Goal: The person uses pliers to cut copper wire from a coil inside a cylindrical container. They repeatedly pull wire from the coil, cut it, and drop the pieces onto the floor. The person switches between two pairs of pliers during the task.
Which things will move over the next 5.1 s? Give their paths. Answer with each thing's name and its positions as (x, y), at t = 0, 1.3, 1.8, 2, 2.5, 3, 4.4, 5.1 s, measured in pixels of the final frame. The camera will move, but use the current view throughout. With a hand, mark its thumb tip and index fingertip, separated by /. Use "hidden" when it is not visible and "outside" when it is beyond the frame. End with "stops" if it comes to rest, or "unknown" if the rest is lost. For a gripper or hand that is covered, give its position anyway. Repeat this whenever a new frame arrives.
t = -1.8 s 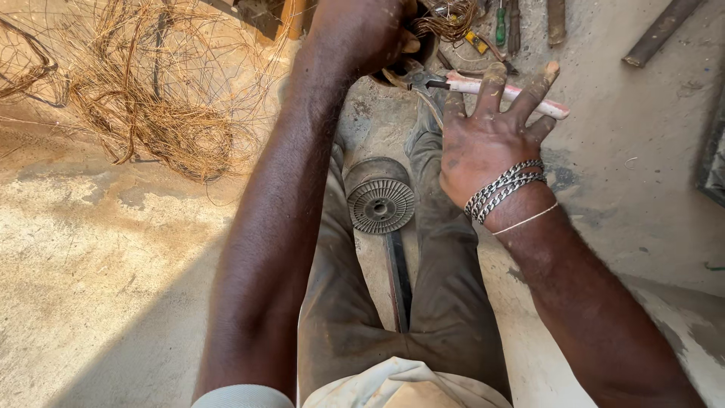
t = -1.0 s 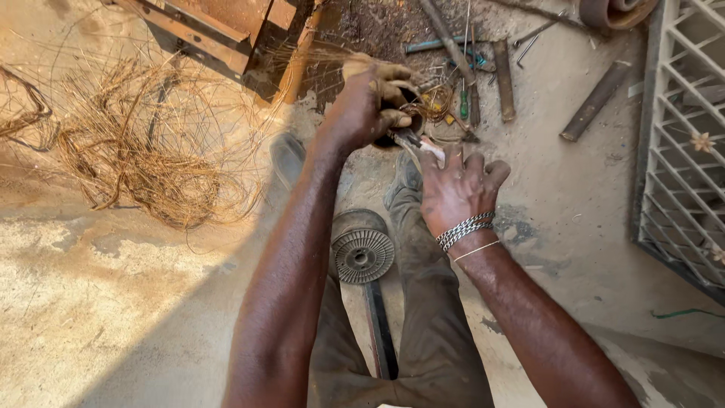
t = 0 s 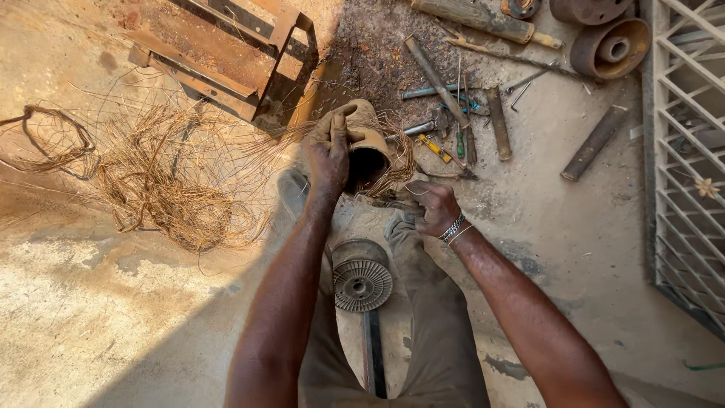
yellowish metal cylinder: (362, 147) (366, 149) (362, 149) (360, 147) (361, 153) (361, 151) (372, 154) (379, 149)
pink-handled pliers: (402, 201) (400, 202) (402, 204) (399, 191) (400, 192) (393, 200) (407, 188) (399, 281)
bundle of copper wire: (393, 170) (409, 177) (401, 169) (396, 164) (402, 162) (408, 163) (409, 170) (372, 232)
left hand: (340, 118)/(352, 110) (353, 114)/(348, 98) (336, 106)/(338, 101) (335, 104)/(336, 101) (340, 106)/(339, 101) (338, 105)/(339, 105) (359, 112)/(351, 108) (324, 246)/(334, 189)
right hand: (417, 212)/(408, 194) (415, 227)/(411, 219) (417, 242)/(406, 209) (410, 228)/(405, 199) (426, 219)/(412, 201) (419, 235)/(411, 202) (415, 207)/(417, 203) (400, 295)/(396, 300)

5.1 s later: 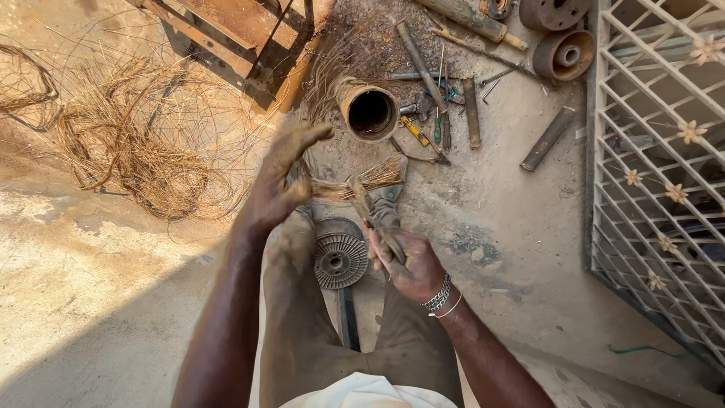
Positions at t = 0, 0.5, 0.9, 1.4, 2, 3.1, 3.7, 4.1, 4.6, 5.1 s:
yellowish metal cylinder: (365, 110) (365, 110) (365, 110) (308, 148) (356, 195) (392, 42) (386, 92) (365, 119) (365, 25) (351, 52)
pink-handled pliers: (377, 229) (231, 249) (333, 218) (418, 167) (456, 125) stops
bundle of copper wire: (353, 184) (119, 199) (82, 158) (82, 158) (82, 158) hidden hidden hidden hidden hidden
left hand: (311, 181)/(324, 131) (97, 210)/(81, 203) (178, 216)/(135, 183) (266, 133)/(282, 122) (352, 174)/(346, 174) (378, 144)/(341, 76) (376, 151)/(357, 79) (362, 163)/(359, 79) (390, 107)/(326, 52) (371, 128)/(335, 70)
right hand: (376, 245)/(371, 250) (307, 283)/(284, 251) (365, 254)/(351, 233) (399, 183)/(409, 184) (375, 186)/(360, 190) (375, 115)/(372, 87) (369, 120)/(370, 84) (362, 150)/(385, 93) (392, 87)/(387, 42) (417, 104)/(419, 56)

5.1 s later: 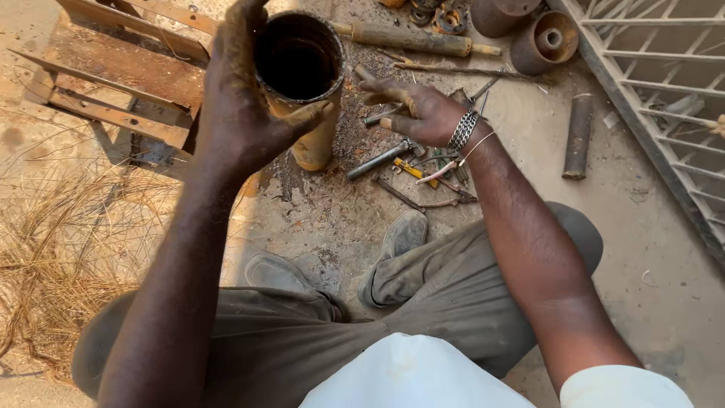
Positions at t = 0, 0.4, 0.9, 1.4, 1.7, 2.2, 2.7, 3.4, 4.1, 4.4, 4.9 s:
yellowish metal cylinder: (302, 88) (324, 94) (330, 96) (311, 98) (306, 99) (327, 111) (337, 116) (338, 116) (331, 108) (326, 91) (326, 93)
teal-handled cutting pliers: (441, 129) (441, 129) (441, 129) (473, 115) (486, 4) (408, 44) (376, 46) (370, 45) (365, 40) (400, 49) outside
left hand: (335, 102)/outside (312, 97)/(299, 68) (331, 130)/(319, 93) (307, 98)/(303, 69) (316, 86)/(317, 55) (332, 95)/(327, 85) (337, 106)/(328, 101) (334, 102)/(321, 99) (323, 69)/(317, 61) (318, 73)/(314, 62) (324, 85)/(314, 76)
right hand: (386, 124)/(369, 82) (435, 167)/(434, 151) (452, 128)/(453, 115) (489, 120)/(492, 120) (475, 56)/(475, 39) (392, 55)/(404, 43) (361, 65)/(354, 47) (360, 60)/(349, 54) (356, 52)/(343, 44) (392, 62)/(382, 58) (442, 10)/outside

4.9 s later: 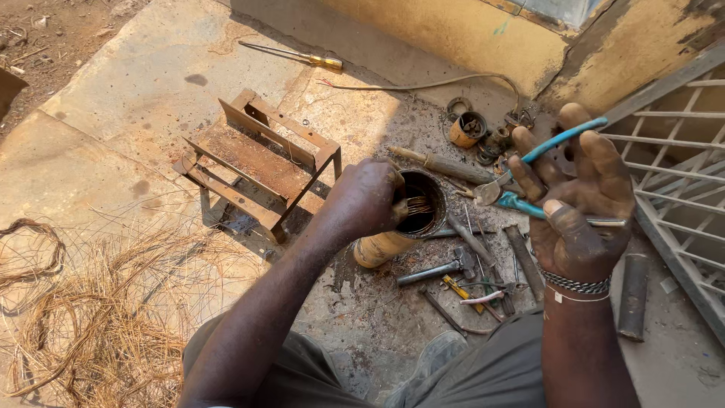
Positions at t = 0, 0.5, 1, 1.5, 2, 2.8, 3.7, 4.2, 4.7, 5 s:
yellowish metal cylinder: (401, 221) (395, 231) (393, 235) (385, 238) (388, 232) (394, 243) (394, 248) (393, 251) (394, 232) (402, 231)
teal-handled cutting pliers: (535, 179) (446, 176) (421, 175) (419, 171) (435, 162) (436, 179) hidden hidden (483, 214) (498, 210)
left hand: (401, 214)/(394, 203) (401, 217)/(391, 212) (402, 223)/(397, 211) (404, 221)/(406, 210) (411, 214)/(403, 203) (411, 222)/(411, 209) (517, 202)/(439, 117) (502, 198)/(482, 126) (401, 241)/(400, 204) (395, 231)/(393, 224)
right hand: (541, 205)/(577, 148) (477, 190)/(497, 131) (444, 180)/(438, 132) (454, 160)/(404, 116) (458, 143)/(436, 96) (475, 110)/(429, 116) (455, 139)/(444, 139) (502, 124)/(478, 144) (490, 182)/(502, 176) (499, 197)/(492, 183)

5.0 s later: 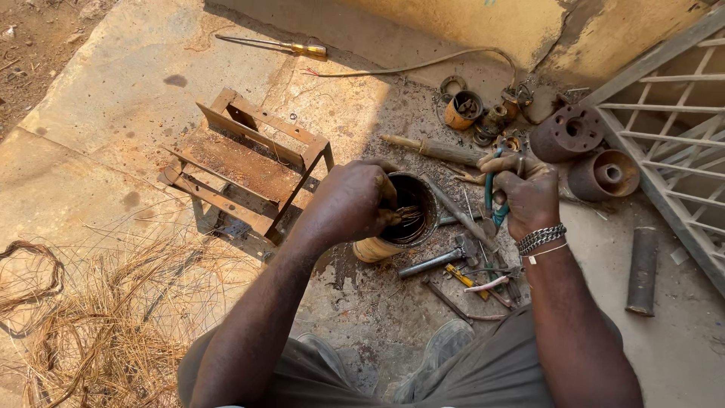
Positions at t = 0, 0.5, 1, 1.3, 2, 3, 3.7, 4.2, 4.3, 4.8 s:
yellowish metal cylinder: (397, 222) (400, 226) (389, 229) (388, 228) (386, 230) (382, 231) (382, 233) (388, 230) (393, 223) (387, 232)
teal-handled cutting pliers: (496, 190) (490, 190) (439, 186) (439, 191) (443, 188) (434, 193) (439, 192) (520, 197) (450, 192) (423, 204)
left hand: (391, 222)/(388, 215) (390, 227)/(388, 215) (395, 223)/(392, 211) (397, 219)/(393, 207) (395, 217)/(390, 204) (393, 221)/(393, 205) (397, 217)/(394, 202) (395, 235)/(390, 215) (390, 226)/(395, 199) (370, 229)/(381, 220)
right hand: (496, 176)/(488, 163) (510, 218)/(551, 118) (459, 219)/(480, 132) (455, 216)/(462, 157) (460, 197)/(457, 138) (449, 255)/(438, 174) (490, 179)/(465, 136) (480, 215)/(488, 181) (422, 229)/(435, 178) (416, 228)/(401, 188)

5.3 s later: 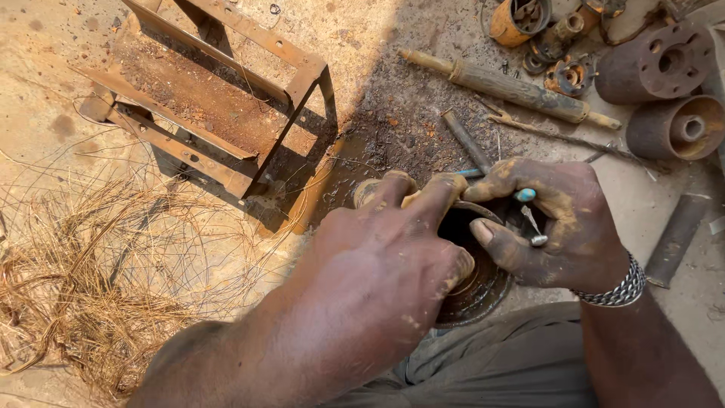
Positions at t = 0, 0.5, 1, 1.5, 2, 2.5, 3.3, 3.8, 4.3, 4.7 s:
yellowish metal cylinder: (459, 266) (477, 263) (460, 225) (415, 197) (405, 187) (416, 161) (470, 193) (458, 184) (448, 175) (448, 174)
teal-handled cutting pliers: (528, 213) (524, 207) (525, 182) (489, 134) (471, 103) (489, 141) (660, 95) (544, 169) (514, 177) (538, 186)
left hand: (434, 284)/(430, 280) (462, 266)/(447, 270) (490, 342)/(456, 255) (464, 257)/(434, 207) (439, 203)/(420, 158) (448, 226)/(424, 198) (454, 242)/(462, 222) (437, 234)/(443, 194) (441, 244)/(460, 178) (448, 248)/(452, 195)
right hand: (482, 225)/(481, 192) (481, 226)/(492, 195) (489, 202)/(495, 178) (461, 156)/(467, 134) (445, 122)/(453, 107) (491, 88)/(465, 94) (720, 100)/outside (616, 198)/(641, 71) (550, 230)/(575, 120) outside/(681, 117)

